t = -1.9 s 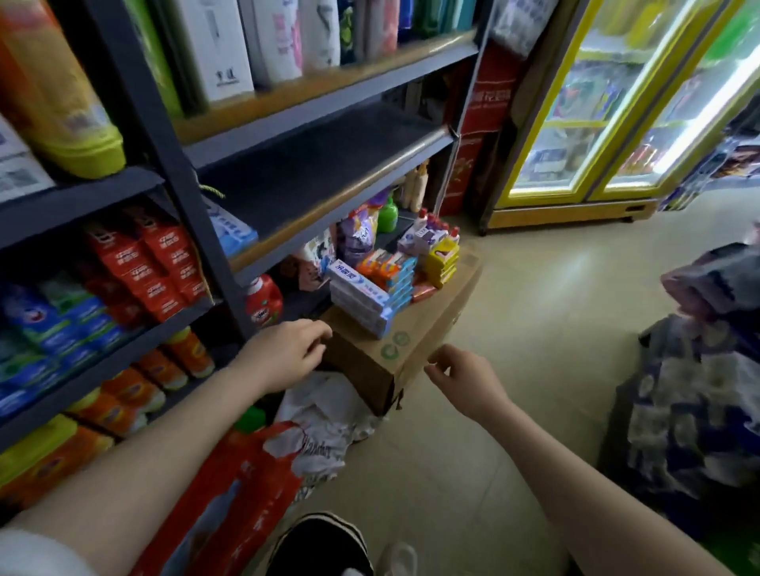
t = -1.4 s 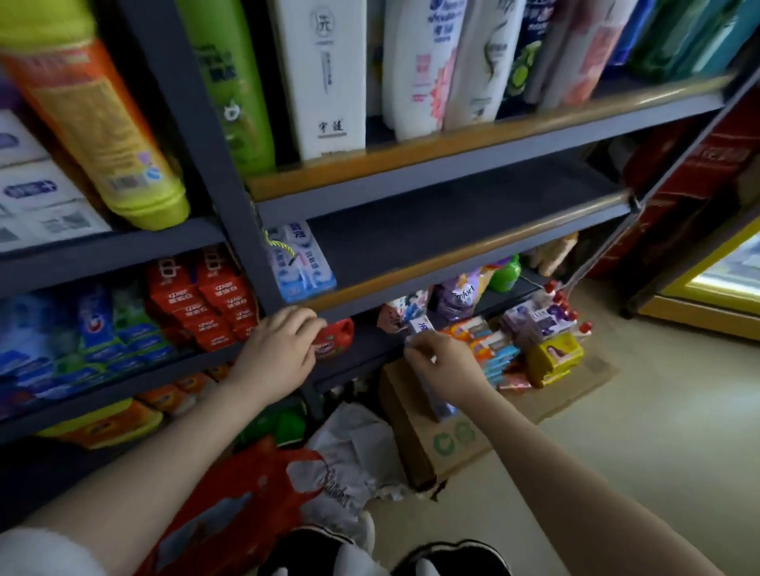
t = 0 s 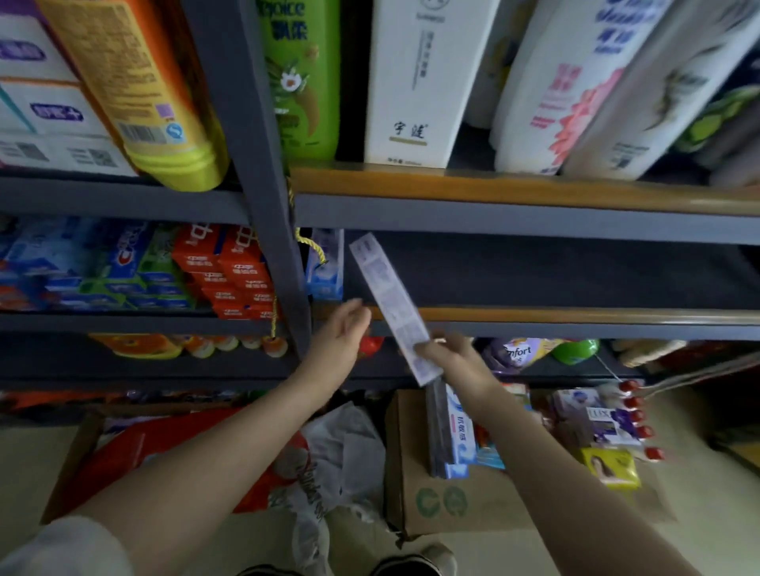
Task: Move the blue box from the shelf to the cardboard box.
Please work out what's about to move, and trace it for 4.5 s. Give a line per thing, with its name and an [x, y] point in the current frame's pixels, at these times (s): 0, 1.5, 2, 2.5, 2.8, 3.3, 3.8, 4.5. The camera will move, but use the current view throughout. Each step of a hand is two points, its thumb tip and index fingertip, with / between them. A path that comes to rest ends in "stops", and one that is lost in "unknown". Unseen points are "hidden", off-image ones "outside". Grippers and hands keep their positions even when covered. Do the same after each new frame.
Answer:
blue and white toothpaste box: [323, 261] [323, 261] [323, 261] [323, 261] [323, 261] [323, 261] [323, 261] [326, 244]
blue and white toothpaste box: [395, 308] [472, 407] [461, 408] [468, 402] stops
blue and white toothpaste box: hidden hidden hidden [404, 417] [404, 417] [404, 423] [430, 438] [430, 438]
left hand: [371, 307]/[376, 300] [451, 419]/[463, 413] [404, 414]/[417, 410] [361, 402]/[371, 392] [369, 445]/[373, 435] [409, 438]/[400, 442] [386, 409]/[388, 394] [288, 350]/[292, 300]
right hand: [410, 347]/[414, 340] [473, 443]/[475, 418] [477, 438]/[474, 415] [431, 411]/[421, 391] [429, 437]/[422, 427] [428, 427]/[421, 419] [416, 365]/[404, 356] [322, 287]/[318, 272]

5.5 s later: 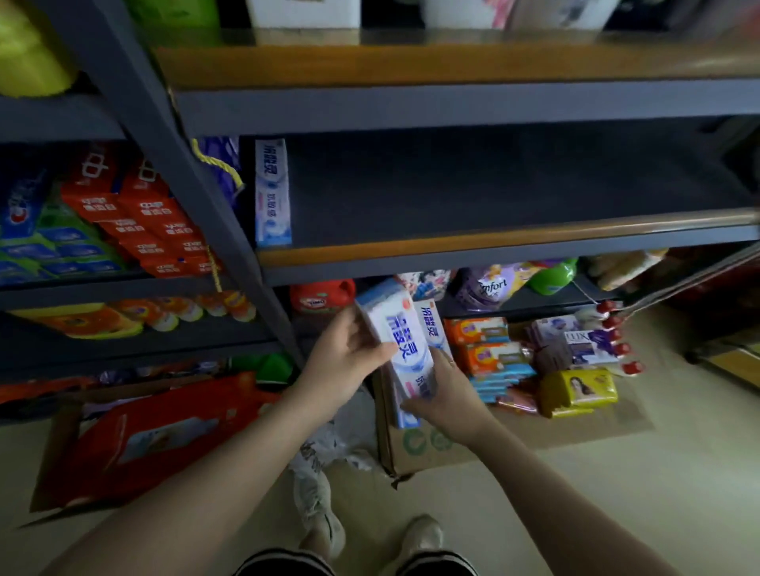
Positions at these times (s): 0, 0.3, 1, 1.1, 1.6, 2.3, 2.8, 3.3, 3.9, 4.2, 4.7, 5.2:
blue and white toothpaste box: [398, 336] [449, 360] [462, 409] [463, 405] [464, 426] [448, 430] [441, 435] stops
blue and white toothpaste box: [273, 192] [273, 192] [273, 192] [273, 192] [273, 192] [273, 192] [273, 192] [313, 187] [475, 310] [493, 348] [503, 385] [472, 426]
left hand: [393, 345]/[390, 312] [453, 398]/[445, 353] [482, 387]/[478, 389] [456, 387]/[473, 394] [453, 459]/[441, 418] [407, 409]/[410, 394] [307, 261]/[297, 229] [317, 221]/[289, 196] [415, 320]/[430, 315] [419, 354]/[450, 369] [482, 388]/[468, 369] [435, 461]/[450, 448]
right hand: [400, 401]/[405, 351] [458, 408]/[496, 385] [514, 409]/[510, 404] [512, 405]/[503, 405] [452, 445]/[452, 435] [464, 426]/[460, 436] [391, 289]/[388, 298] [392, 285]/[381, 289] [505, 285]/[486, 280] [508, 328]/[527, 319] [525, 369]/[518, 366] [481, 391]/[451, 389]

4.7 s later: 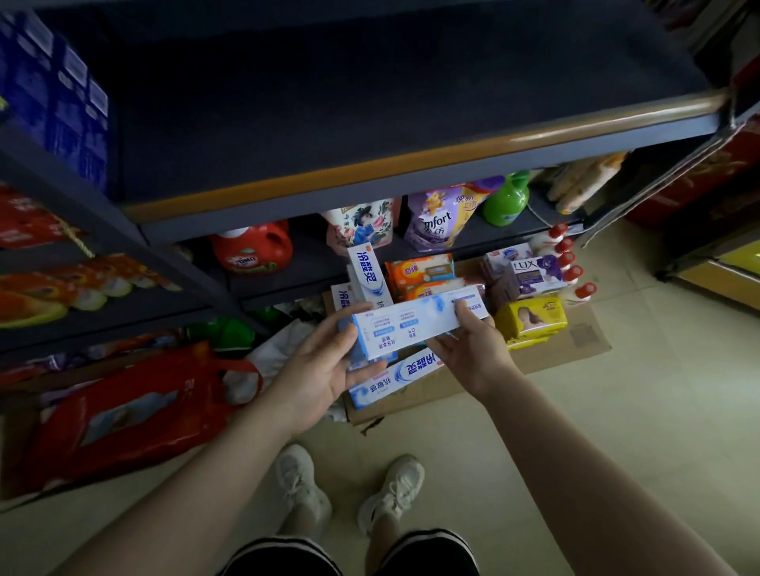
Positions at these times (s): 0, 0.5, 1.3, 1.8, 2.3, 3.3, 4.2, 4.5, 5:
blue and white toothpaste box: [416, 323] [396, 370] [378, 379] [348, 384] [218, 330] [197, 289] [180, 271] [182, 262] [157, 228]
blue and white toothpaste box: [369, 274] [369, 274] [369, 274] [363, 299] [243, 218] [193, 105] stops
left hand: [364, 329]/[373, 310] [352, 410]/[368, 396] [359, 402]/[348, 377] [326, 389]/[319, 385] [202, 305]/[170, 282] [179, 294]/[168, 243] [107, 257]/[129, 238] [121, 233]/[143, 209] [41, 218]/[54, 230]
right hand: [451, 304]/[449, 302] [409, 332]/[385, 334] [398, 330]/[409, 322] [373, 335]/[395, 331] [333, 276]/[358, 264] [231, 302]/[223, 266] [222, 283]/[207, 238] [210, 276]/[217, 246] [222, 144]/[226, 151]

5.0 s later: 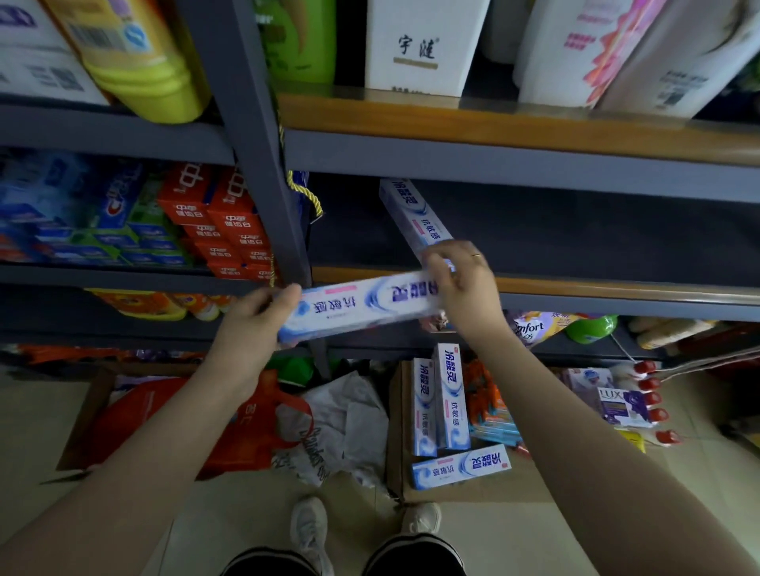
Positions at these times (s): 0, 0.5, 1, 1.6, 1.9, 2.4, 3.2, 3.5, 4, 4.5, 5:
blue and white toothpaste box: [360, 304] [367, 249] [365, 222] [336, 216] stops
blue and white toothpaste box: [416, 220] [415, 221] [400, 222] [368, 220] [365, 215] [365, 215] [365, 215] [365, 215] [365, 215] [365, 215] hidden
blue and white toothpaste box: [424, 407] [424, 407] [424, 407] [424, 407] [424, 407] [424, 407] [418, 400] [382, 386] [375, 319] [384, 243] [373, 207]
blue and white toothpaste box: [451, 395] [451, 395] [451, 395] [451, 395] [451, 395] [452, 389] [468, 394] [442, 368] [428, 250] [440, 225] [419, 214]
left hand: [296, 282]/[301, 293] [363, 276]/[362, 276] [350, 255]/[362, 233] [335, 288]/[331, 261] [356, 327]/[369, 299] [418, 441]/[420, 424] [416, 428]/[405, 428] [377, 413]/[361, 387] [347, 335]/[333, 310] [366, 267]/[344, 235] [377, 249]/[353, 219]
right hand: [431, 256]/[422, 256] [426, 260]/[435, 236] [400, 254]/[407, 229] [389, 258]/[371, 236] [426, 306]/[422, 289] [447, 426]/[466, 416] [472, 426]/[484, 415] [466, 407]/[468, 384] [438, 280]/[460, 260] [448, 239]/[463, 225] [405, 254]/[423, 224]

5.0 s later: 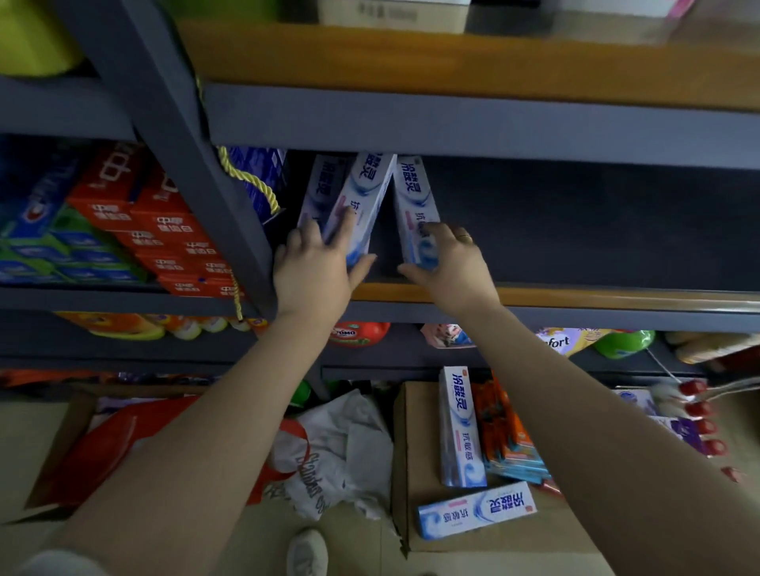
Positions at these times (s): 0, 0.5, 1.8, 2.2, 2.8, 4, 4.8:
blue and white toothpaste box: [476, 511] [476, 511] [482, 521] [503, 533] [533, 538] [426, 214] [398, 218]
blue and white toothpaste box: [360, 204] [354, 205] hidden hidden [350, 258] stops
blue and white toothpaste box: [417, 211] [388, 210] hidden hidden [390, 251] stops
blue and white toothpaste box: [462, 425] [462, 425] [454, 412] [441, 436] [441, 452] [353, 219] [357, 211]
left hand: [366, 255]/[337, 220] [368, 255]/[344, 195] [465, 470]/[441, 441] [441, 485]/[429, 456] [426, 530]/[413, 454] [360, 215]/[348, 205] [350, 252]/[325, 193]
right hand: [401, 261]/[422, 224] [398, 244]/[392, 215] [475, 501]/[506, 516] [473, 533]/[493, 555] [499, 542]/[496, 541] [427, 211]/[427, 212] [389, 270]/[408, 220]

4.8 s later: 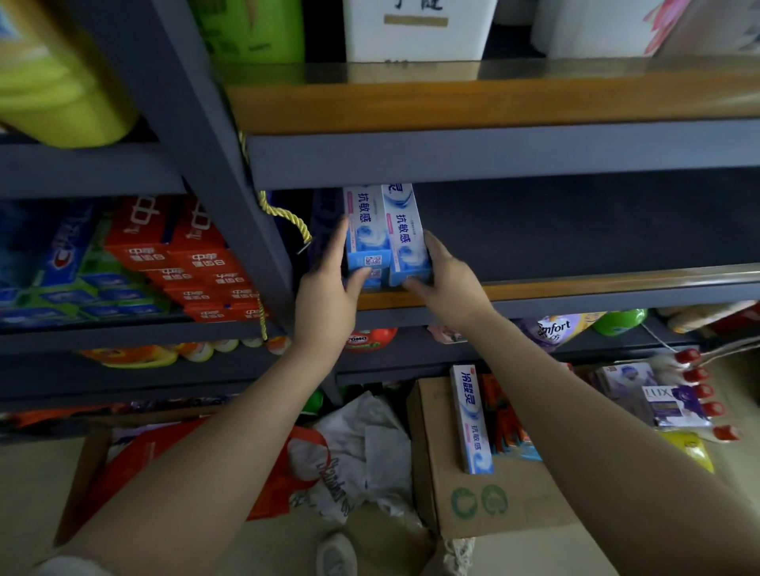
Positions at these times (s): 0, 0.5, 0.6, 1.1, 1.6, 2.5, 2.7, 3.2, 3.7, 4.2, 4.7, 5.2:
blue and white toothpaste box: [406, 228] [402, 220] [403, 210] stops
blue and white toothpaste box: [367, 226] [367, 216] [364, 214] [364, 214] [364, 214] [364, 214] [364, 214] [359, 209] [327, 227] [327, 214] [323, 227] [317, 217]
blue and white toothpaste box: [471, 418] [471, 418] [471, 418] [471, 418] [457, 410] [461, 233] [418, 211] [400, 207] [370, 214] [390, 213] [370, 211] [370, 211]
left hand: [366, 265]/[338, 212] [359, 270]/[338, 240] [374, 297]/[350, 256] [427, 462]/[430, 449] [404, 455]/[409, 442] [377, 252]/[349, 199] [376, 263]/[360, 205] [371, 255]/[355, 209] [369, 258]/[322, 219] [354, 278]/[337, 226] [358, 338]/[342, 280] [352, 291]/[318, 232]
right hand: [403, 278]/[415, 229] [398, 268]/[421, 214] [425, 274]/[442, 232] [492, 450]/[491, 440] [461, 456]/[481, 445] [477, 288]/[491, 268] [409, 264]/[449, 217] [397, 254]/[401, 201] [393, 261]/[394, 213] [402, 260]/[401, 218] [409, 271]/[404, 226] [401, 264]/[392, 228]

